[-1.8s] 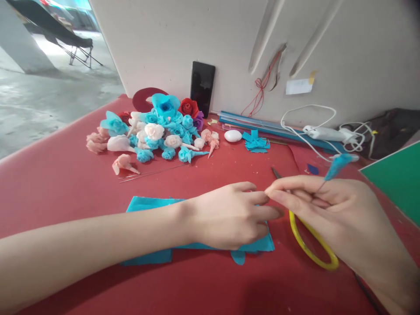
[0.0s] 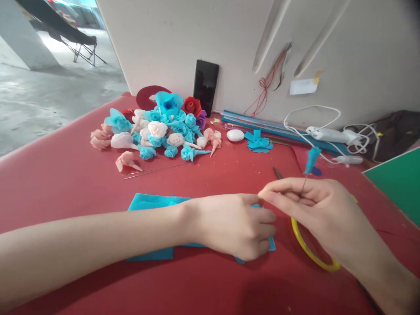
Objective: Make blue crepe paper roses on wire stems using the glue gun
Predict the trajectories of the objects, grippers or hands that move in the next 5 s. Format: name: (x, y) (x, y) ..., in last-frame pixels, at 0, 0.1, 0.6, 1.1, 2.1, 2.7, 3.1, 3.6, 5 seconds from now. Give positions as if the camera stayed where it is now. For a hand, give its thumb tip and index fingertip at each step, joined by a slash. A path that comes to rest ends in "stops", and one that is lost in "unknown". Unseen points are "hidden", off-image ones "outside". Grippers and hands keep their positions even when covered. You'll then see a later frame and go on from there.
blue paper rosebud on wire stem: (311, 162) (302, 178) (281, 188) (285, 159) (325, 139) (317, 137) (301, 140) (282, 148) (294, 133)
left hand: (261, 235)/(249, 241) (259, 235)/(246, 242) (254, 237)/(244, 244) (258, 238)/(245, 245) (283, 194)/(277, 183) (267, 172)/(273, 176) (268, 161)/(265, 170) (265, 170)/(262, 179) (248, 181)/(244, 175)
right hand: (262, 194)/(259, 201) (260, 200)/(256, 208) (256, 207)/(250, 219) (257, 198)/(257, 207) (277, 182)/(275, 192) (278, 175)/(280, 189) (273, 172)/(273, 182) (265, 170)/(265, 180) (293, 163)/(286, 171)

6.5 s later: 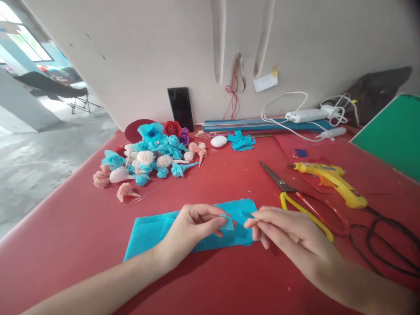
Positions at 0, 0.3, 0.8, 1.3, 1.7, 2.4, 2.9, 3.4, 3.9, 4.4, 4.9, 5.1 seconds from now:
blue paper rosebud on wire stem: (248, 215) (267, 275) (359, 207) (301, 181) (295, 173) (362, 145) (334, 137) (324, 141) (286, 161) (275, 168) (275, 165) (274, 164)
blue crepe paper petal: (227, 224) (228, 226) (293, 181) (291, 172) (286, 166) (270, 160) (275, 165) (271, 169) (262, 185) (251, 194) stops
right hand: (251, 216)/(239, 216) (268, 235)/(245, 236) (315, 237)/(296, 256) (301, 229)/(273, 259) (283, 215)/(272, 243) (299, 198)/(280, 210) (299, 190)/(274, 177) (291, 191)/(269, 178) (278, 201)/(254, 197) (273, 204)/(251, 201) (273, 204)/(256, 208) (272, 204)/(252, 205)

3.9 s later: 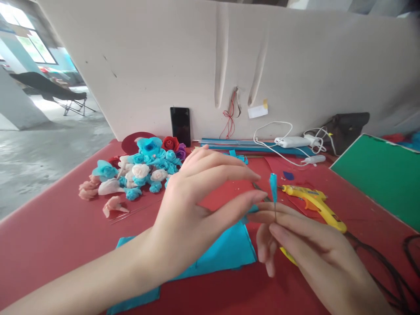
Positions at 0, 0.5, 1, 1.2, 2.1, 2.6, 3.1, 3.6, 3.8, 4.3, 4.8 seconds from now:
blue paper rosebud on wire stem: (274, 189) (265, 194) (264, 191) (263, 190) (255, 175) (255, 171) (270, 168) (275, 186) (263, 189) (264, 191) (274, 205)
blue crepe paper petal: (253, 209) (243, 217) (242, 217) (242, 217) (241, 203) (243, 194) (250, 192) (253, 186) (254, 189) (255, 190) (267, 203)
left hand: (259, 190)/(260, 185) (257, 187)/(254, 191) (231, 169)/(239, 175) (225, 160)/(232, 175) (224, 179)/(219, 186) (217, 177)/(215, 173) (244, 180)/(248, 175) (253, 183)/(271, 181) (254, 185)/(277, 184) (265, 193)/(280, 188) (273, 211)/(302, 211)
right hand: (267, 226)/(246, 221) (262, 228)/(243, 225) (263, 228)/(247, 232) (262, 229)/(244, 229) (258, 206)/(242, 207) (256, 196)/(243, 197) (265, 196)/(251, 195) (264, 209)/(247, 208) (260, 213)/(244, 220) (260, 216)/(251, 235) (263, 226)/(262, 234)

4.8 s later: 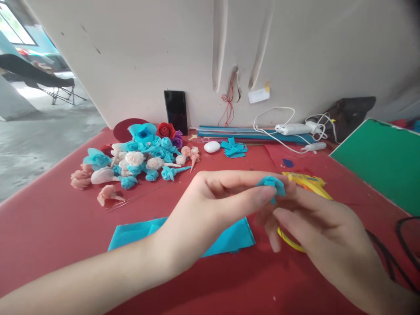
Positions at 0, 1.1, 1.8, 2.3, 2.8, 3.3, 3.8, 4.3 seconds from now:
blue paper rosebud on wire stem: (277, 188) (278, 191) (279, 200) (283, 199) (285, 200) stops
blue crepe paper petal: (269, 186) (272, 188) (275, 197) (280, 197) stops
left hand: (277, 194)/(312, 191) (270, 173)/(282, 158) (283, 214)/(290, 215) (281, 212)/(286, 200) (281, 213)/(285, 209) (281, 212)/(295, 211) (282, 216)/(300, 215) (283, 215)/(302, 213)
right hand: (263, 210)/(263, 218) (274, 204)/(279, 243) (277, 219)/(291, 256) (285, 216)/(286, 241) (287, 217)/(288, 236) (294, 219)/(290, 237) (288, 217)/(286, 229) (289, 220)/(286, 233)

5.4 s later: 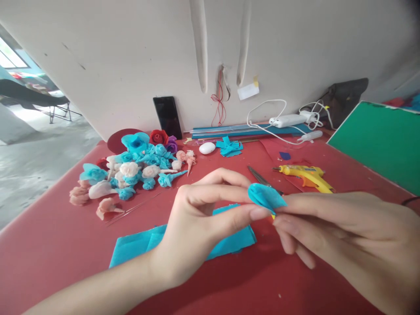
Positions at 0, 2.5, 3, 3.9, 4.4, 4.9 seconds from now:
blue paper rosebud on wire stem: (268, 199) (279, 248) (277, 241) (274, 233) (253, 213) hidden
blue crepe paper petal: (265, 197) (277, 246) hidden hidden hidden hidden
yellow hot glue gun: (310, 176) (310, 176) (310, 176) (319, 174) (309, 174) (285, 175)
left hand: (268, 211)/(280, 210) (255, 233)/(259, 257) unknown

